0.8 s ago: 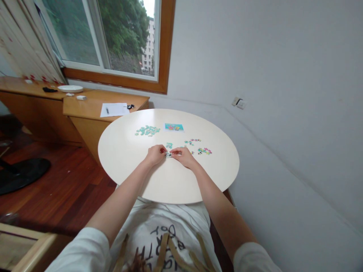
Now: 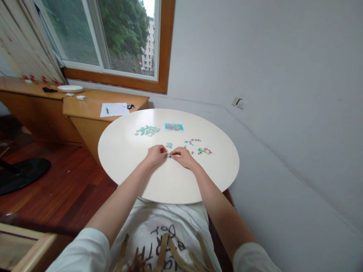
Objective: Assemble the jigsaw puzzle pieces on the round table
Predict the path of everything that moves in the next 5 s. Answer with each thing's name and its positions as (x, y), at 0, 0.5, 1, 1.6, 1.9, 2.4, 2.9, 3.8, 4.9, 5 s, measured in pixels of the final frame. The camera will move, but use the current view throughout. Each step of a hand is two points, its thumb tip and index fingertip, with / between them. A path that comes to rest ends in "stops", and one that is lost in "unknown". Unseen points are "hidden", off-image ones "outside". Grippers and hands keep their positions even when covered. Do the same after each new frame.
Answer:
right hand: (171, 156)/(168, 155) (170, 157)/(169, 157) (169, 157)/(169, 157) (173, 155)/(170, 156) (179, 152)/(175, 152) (175, 154)/(175, 153) (174, 155)/(175, 153) (173, 156)/(174, 151) (172, 154)/(171, 152) (172, 154)/(171, 152)

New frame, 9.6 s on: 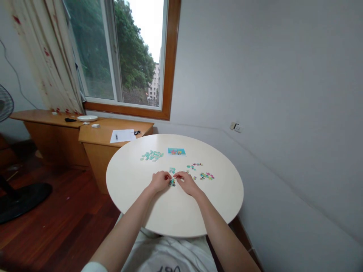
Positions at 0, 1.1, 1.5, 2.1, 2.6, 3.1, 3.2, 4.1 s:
right hand: (178, 179)/(173, 178) (177, 179)/(173, 178) (173, 183)/(171, 180) (172, 186)/(173, 176) (173, 184)/(173, 180) (174, 182)/(176, 181) stops

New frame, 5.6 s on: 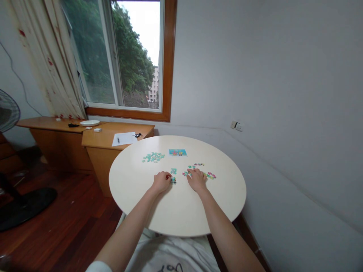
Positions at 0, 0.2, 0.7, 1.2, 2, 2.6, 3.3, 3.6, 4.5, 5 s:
right hand: (189, 176)/(188, 171) (188, 176)/(186, 173) (192, 176)/(189, 171) (191, 175)/(189, 172) (191, 175)/(191, 173) (191, 176)/(190, 174) (193, 173)/(196, 171) (192, 175)/(196, 170) (203, 175)/(203, 174) (202, 175)/(200, 174)

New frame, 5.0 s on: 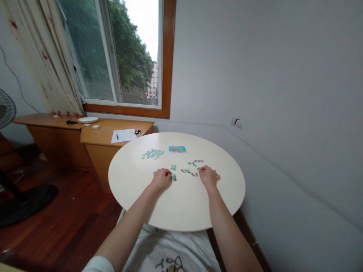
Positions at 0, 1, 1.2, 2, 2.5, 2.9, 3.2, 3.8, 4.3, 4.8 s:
right hand: (202, 171)/(200, 170) (191, 168)/(189, 167) (192, 168)/(189, 167) (190, 168)/(187, 166) (188, 169)/(185, 167) (186, 171)/(183, 169) stops

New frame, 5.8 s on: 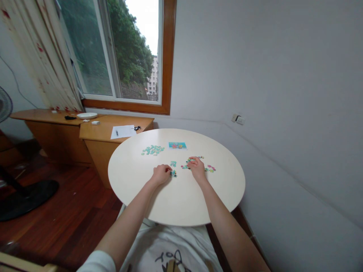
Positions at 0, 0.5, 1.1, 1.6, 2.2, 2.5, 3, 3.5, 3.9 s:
turquoise multicolored puzzle piece: (189, 160) (189, 161) (188, 161) (185, 162) (176, 165) stops
left hand: (168, 171)/(171, 171) (168, 171)/(171, 171) (168, 172)/(171, 172) (168, 169)/(171, 169) (175, 169)/(175, 165) stops
right hand: (187, 162)/(190, 159) (187, 163)/(189, 159) (186, 163)/(188, 158) (183, 164)/(184, 160) (177, 169)/(177, 164) stops

